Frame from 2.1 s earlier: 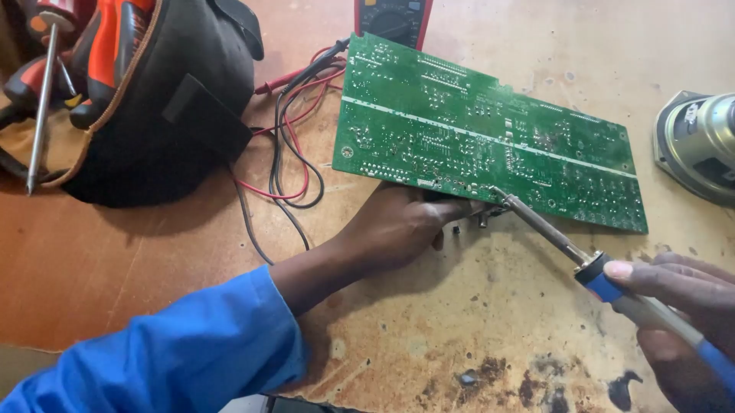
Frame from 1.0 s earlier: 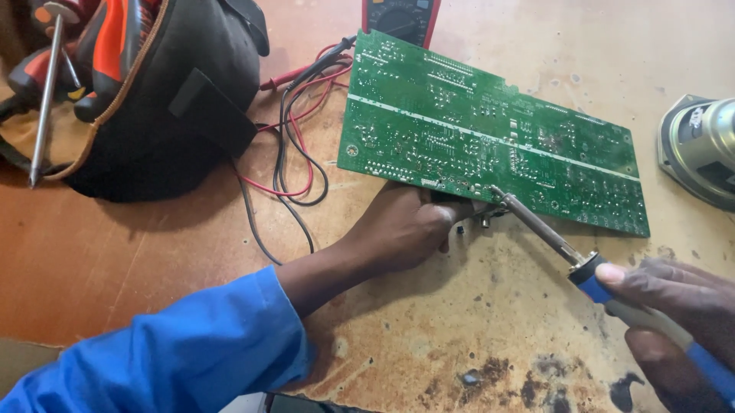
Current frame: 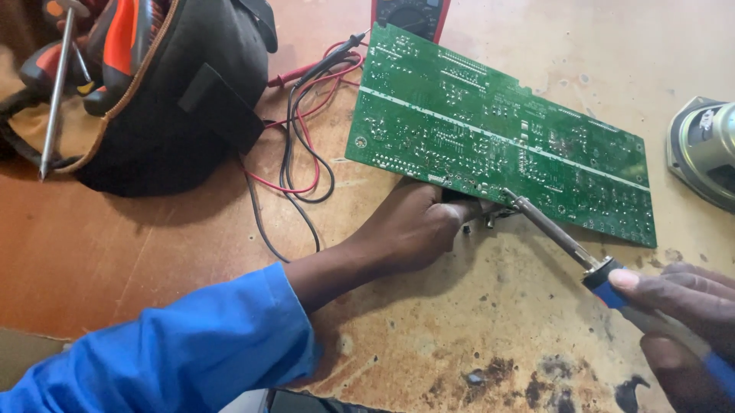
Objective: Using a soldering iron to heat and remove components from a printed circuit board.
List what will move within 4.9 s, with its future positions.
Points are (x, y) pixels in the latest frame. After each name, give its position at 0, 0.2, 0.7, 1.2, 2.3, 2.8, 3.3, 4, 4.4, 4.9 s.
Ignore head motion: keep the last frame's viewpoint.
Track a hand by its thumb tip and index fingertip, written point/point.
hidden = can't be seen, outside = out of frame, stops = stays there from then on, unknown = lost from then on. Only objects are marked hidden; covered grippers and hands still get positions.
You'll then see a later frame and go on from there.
green printed circuit board: (503, 139) (503, 138) (504, 139) (507, 139) (505, 139) (507, 139) (505, 137) (512, 140) (517, 159) (525, 164)
blue and grey soldering iron: (626, 301) (625, 299) (621, 292) (620, 294) (622, 295) (630, 296) (647, 285) (650, 272) (679, 272) outside
small yellow electronic component: hidden hidden hidden hidden hidden hidden hidden (476, 230) (537, 282) (652, 381)
left hand: (484, 204)/(490, 225) (472, 202)/(500, 209) (458, 200)/(489, 213) (480, 208)/(481, 228) (483, 201)/(467, 239) (442, 220)/(456, 242) (484, 202)/(481, 218) (466, 240)/(468, 232) (471, 233)/(462, 228) (650, 381)/(622, 375)
right hand: (661, 314)/(627, 278) (646, 315)/(617, 276) (645, 305)/(621, 267) (643, 330)/(609, 268) (643, 327)/(615, 266) (656, 302)/(624, 268) (682, 314)/(652, 261) (676, 305)/(660, 244) (703, 308)/(692, 233) outside

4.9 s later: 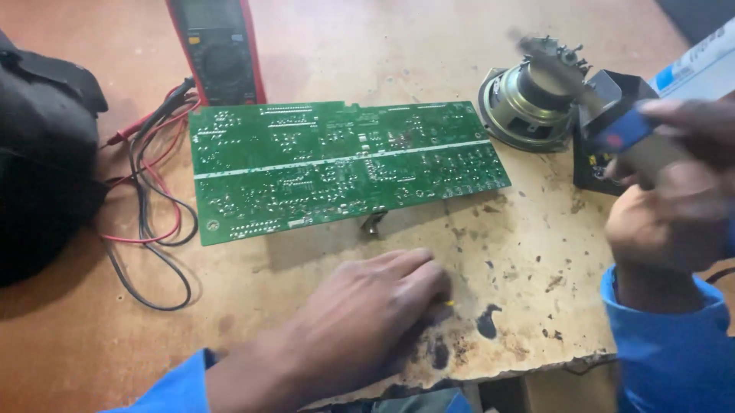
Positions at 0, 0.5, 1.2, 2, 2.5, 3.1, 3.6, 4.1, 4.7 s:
green printed circuit board: (350, 159) (350, 159) (350, 159) (348, 162) (330, 158) (360, 139) (344, 162) (340, 156) (352, 108)
blue and grey soldering iron: (632, 138) outside (729, 59) (431, 67) (424, 109) (475, 70) (446, 81) (416, 98) (457, 82)
small yellow electronic component: hidden hidden hidden hidden hidden hidden (358, 173) (350, 173) (360, 128)
left hand: (445, 305)/(431, 307) (624, 156)/(633, 140) (516, 242)/(505, 262) (333, 264)/(289, 119) (164, 129)/(243, 143) (164, 73)/(202, 112) (183, 71)/(204, 106) (166, 65)/(198, 85) (160, 63)/(181, 85)
right hand: (704, 159)/(651, 108) outside outside (412, 95)/(414, 75) (395, 147)/(414, 124) (434, 90)/(463, 61) (416, 107)/(428, 80) (389, 148)/(402, 102) (418, 138)/(452, 82)

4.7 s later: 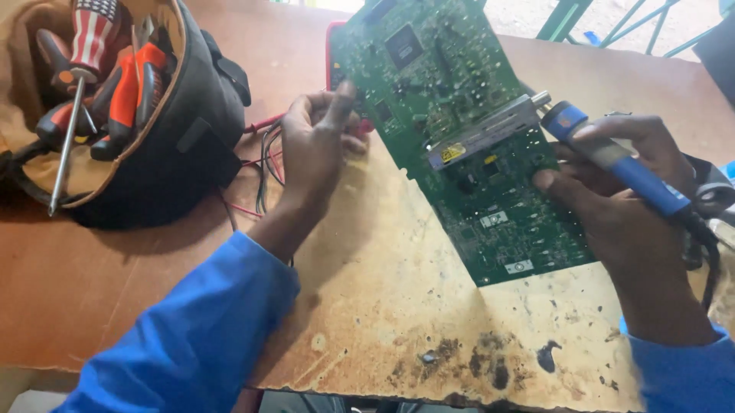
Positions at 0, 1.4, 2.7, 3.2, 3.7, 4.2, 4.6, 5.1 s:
green printed circuit board: (465, 143) (422, 141) (436, 187) (435, 190) (435, 191) (433, 189) (433, 189) (429, 193)
blue and grey soldering iron: (586, 139) (523, 181) (526, 207) (528, 260) (521, 282) (518, 270) (513, 267) (503, 243)
left hand: (347, 84)/(344, 101) (453, 199)/(458, 207) (427, 223)/(445, 198) (421, 216)/(442, 195) (421, 219)/(441, 196) (410, 220)/(437, 195) (425, 222)/(438, 200) (376, 234)/(391, 246)
right hand: (537, 176)/(582, 138) (469, 230)/(513, 180) (540, 215)/(534, 187) (530, 268)/(516, 231) (525, 314)/(506, 249) (520, 291)/(504, 250) (515, 279)/(507, 238) (489, 269)/(486, 241)

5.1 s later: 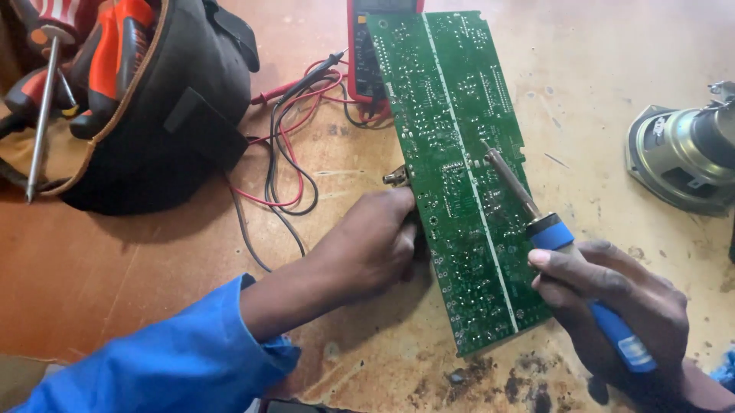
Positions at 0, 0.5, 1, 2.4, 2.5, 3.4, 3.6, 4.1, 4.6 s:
green printed circuit board: (469, 184) (470, 177) (467, 172) (505, 169) (505, 169) (505, 169) (505, 169) (480, 182) (475, 173)
blue and grey soldering iron: (565, 258) (545, 235) (502, 230) (714, 175) outside outside outside (560, 134) (512, 154)
small yellow electronic component: hidden (390, 215) (424, 247) hidden hidden hidden hidden hidden hidden
left hand: (403, 232)/(420, 249) (402, 224)/(419, 173) (436, 268)/(441, 179) (521, 217)/(502, 222) (635, 246)/(620, 250) outside outside/(732, 267) (428, 172)/(409, 166) (425, 157)/(399, 145)
right hand: (543, 288)/(543, 254) (488, 268)/(526, 234) (441, 271)/(489, 227) (631, 199)/(688, 173) outside outside outside (500, 179)/(530, 127) (444, 232)/(489, 147)

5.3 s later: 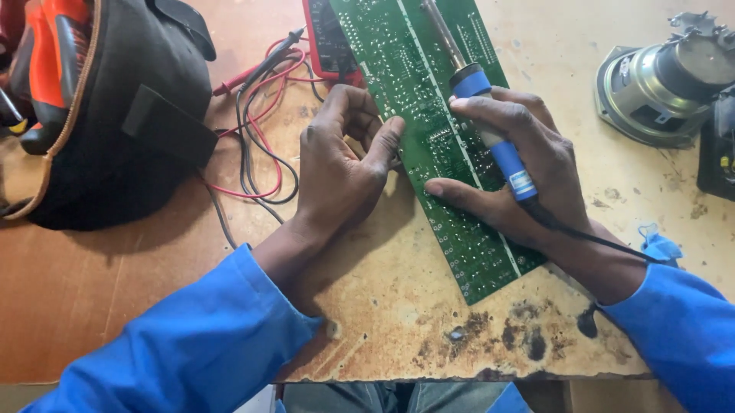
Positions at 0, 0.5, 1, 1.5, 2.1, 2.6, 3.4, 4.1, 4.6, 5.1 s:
green printed circuit board: (451, 132) (451, 131) (452, 152) (534, 117) (518, 108) (503, 128) (458, 151) (458, 161) (431, 148) (429, 146)
blue and grey soldering iron: (482, 110) (535, 71) (491, 113) (587, 55) (546, 71) (517, 83) (500, 128) (539, 137) (542, 228) (526, 224)
left hand: (400, 121)/(379, 122) (391, 118)/(378, 118) (407, 119)/(392, 120) (420, 170)/(412, 90) (421, 171)/(413, 136) (479, 193)/(493, 179) (448, 192)/(470, 176) (409, 203)/(434, 195) (401, 177)/(415, 170) (407, 175)/(419, 171)
right hand: (431, 192)/(462, 104) (466, 150)/(517, 54) (436, 240)/(486, 91) (565, 151)/(504, 50) (556, 132)/(503, 42) (531, 182)/(520, 69) (422, 229)/(484, 116) (511, 197)/(524, 134) (557, 241)/(531, 191) (532, 241)/(511, 186)

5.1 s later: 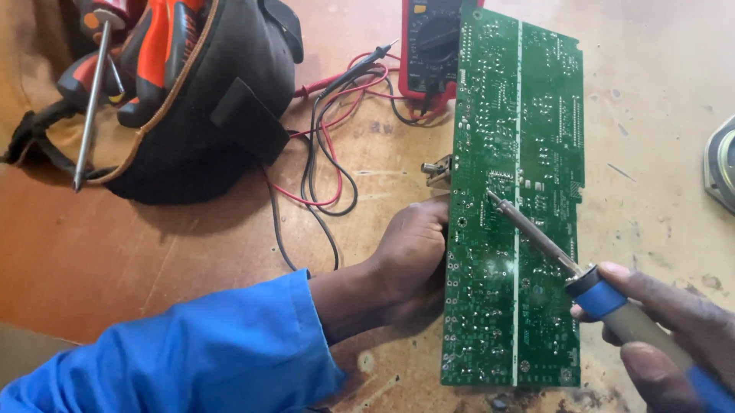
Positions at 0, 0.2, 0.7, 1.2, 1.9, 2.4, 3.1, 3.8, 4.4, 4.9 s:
green printed circuit board: (516, 197) (514, 197) (511, 196) (533, 204) (522, 201) stops
blue and grey soldering iron: (622, 315) (604, 322) (594, 322) (618, 345) (614, 348) (618, 355) (615, 346) (617, 345) (612, 338) (620, 342)
left hand: (485, 224)/(500, 223) (479, 221)/(497, 215) (472, 235)/(484, 232) (481, 241)/(489, 257) (480, 219)/(500, 231) (474, 203)/(503, 212) (489, 231)/(513, 217) (498, 250)/(508, 232) (474, 219)/(505, 212) (492, 210)/(508, 204)
right hand: (627, 338)/(609, 264) (598, 354)/(591, 271) (589, 364)/(588, 273) (606, 375)/(614, 296) (606, 380)/(614, 291) (604, 399)/(628, 305) (610, 371)/(630, 315) (612, 369)/(630, 308) (604, 368)/(620, 299) (628, 381)/(614, 304)

